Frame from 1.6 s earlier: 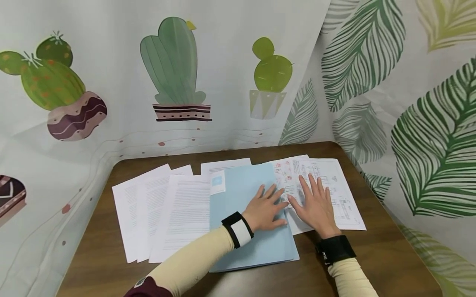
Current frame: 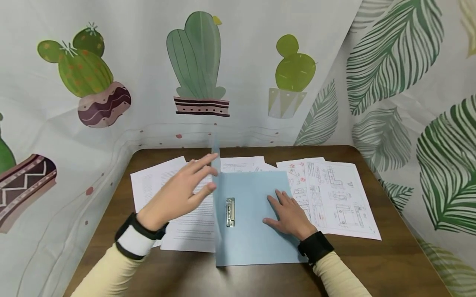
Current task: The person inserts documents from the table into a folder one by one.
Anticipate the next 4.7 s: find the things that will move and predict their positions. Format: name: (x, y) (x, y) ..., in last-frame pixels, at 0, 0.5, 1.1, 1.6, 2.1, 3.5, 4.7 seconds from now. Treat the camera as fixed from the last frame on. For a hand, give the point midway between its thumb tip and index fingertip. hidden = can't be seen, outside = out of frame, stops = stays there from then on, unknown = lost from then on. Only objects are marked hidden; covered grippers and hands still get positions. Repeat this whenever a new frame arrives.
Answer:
light blue folder with metal clip: (245, 214) (222, 212) (220, 217) stops
left hand: (214, 182) (160, 192) (163, 207) (206, 215) (219, 220) stops

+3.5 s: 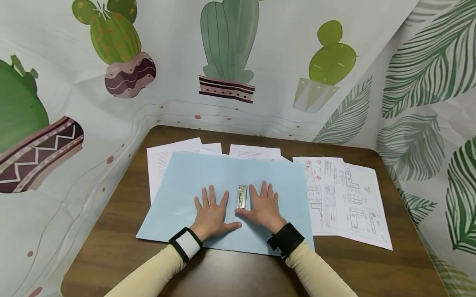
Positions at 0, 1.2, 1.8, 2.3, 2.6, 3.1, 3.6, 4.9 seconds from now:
right hand: (240, 198) (239, 198) (233, 205) (233, 207) (233, 207) (232, 203) (234, 192) (237, 177)

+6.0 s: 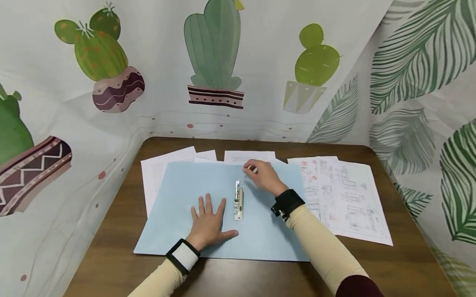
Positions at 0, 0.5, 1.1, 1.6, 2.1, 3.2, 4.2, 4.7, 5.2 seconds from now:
white technical drawing sheets: (352, 200) (352, 200) (352, 200) (348, 197) (345, 199) (369, 173) (297, 189) (284, 200) (276, 203)
right hand: (241, 170) (307, 160) (354, 185) (356, 189) (373, 186) (404, 163) (320, 176) (303, 187) (294, 188)

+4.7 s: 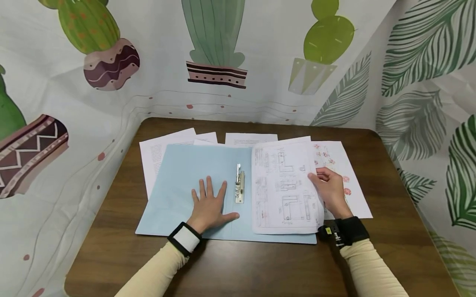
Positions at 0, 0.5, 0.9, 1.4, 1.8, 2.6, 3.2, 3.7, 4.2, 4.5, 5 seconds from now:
white technical drawing sheets: (286, 186) (278, 189) (275, 191) stops
right hand: (306, 173) (297, 174) (293, 176) (295, 176) (298, 181) (293, 185) (290, 187) (290, 188) (290, 187) (301, 175) (340, 161)

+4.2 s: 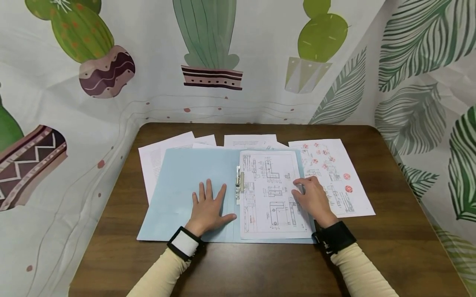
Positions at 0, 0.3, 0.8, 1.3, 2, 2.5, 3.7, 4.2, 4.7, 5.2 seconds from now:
drawing sheet with red stamps: (329, 176) (329, 176) (329, 176) (329, 176) (329, 176) (329, 176) (326, 180) (328, 179) (347, 162) (358, 148)
right hand: (290, 187) (301, 175) (340, 158) (342, 166) (340, 170) (341, 168) (351, 174) (354, 171) (381, 149) (397, 142)

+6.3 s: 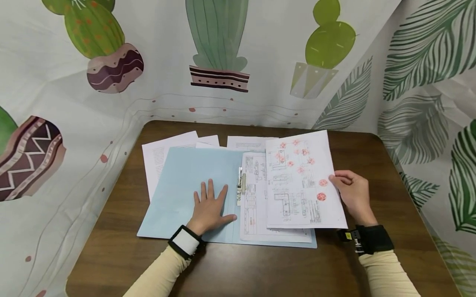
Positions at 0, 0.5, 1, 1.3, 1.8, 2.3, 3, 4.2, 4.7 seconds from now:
drawing sheet with red stamps: (302, 181) (287, 190) (279, 193) (277, 195) (275, 195) stops
right hand: (328, 174) (311, 180) (304, 184) (301, 185) (299, 187) (298, 187) (297, 189) (300, 189) (287, 193)

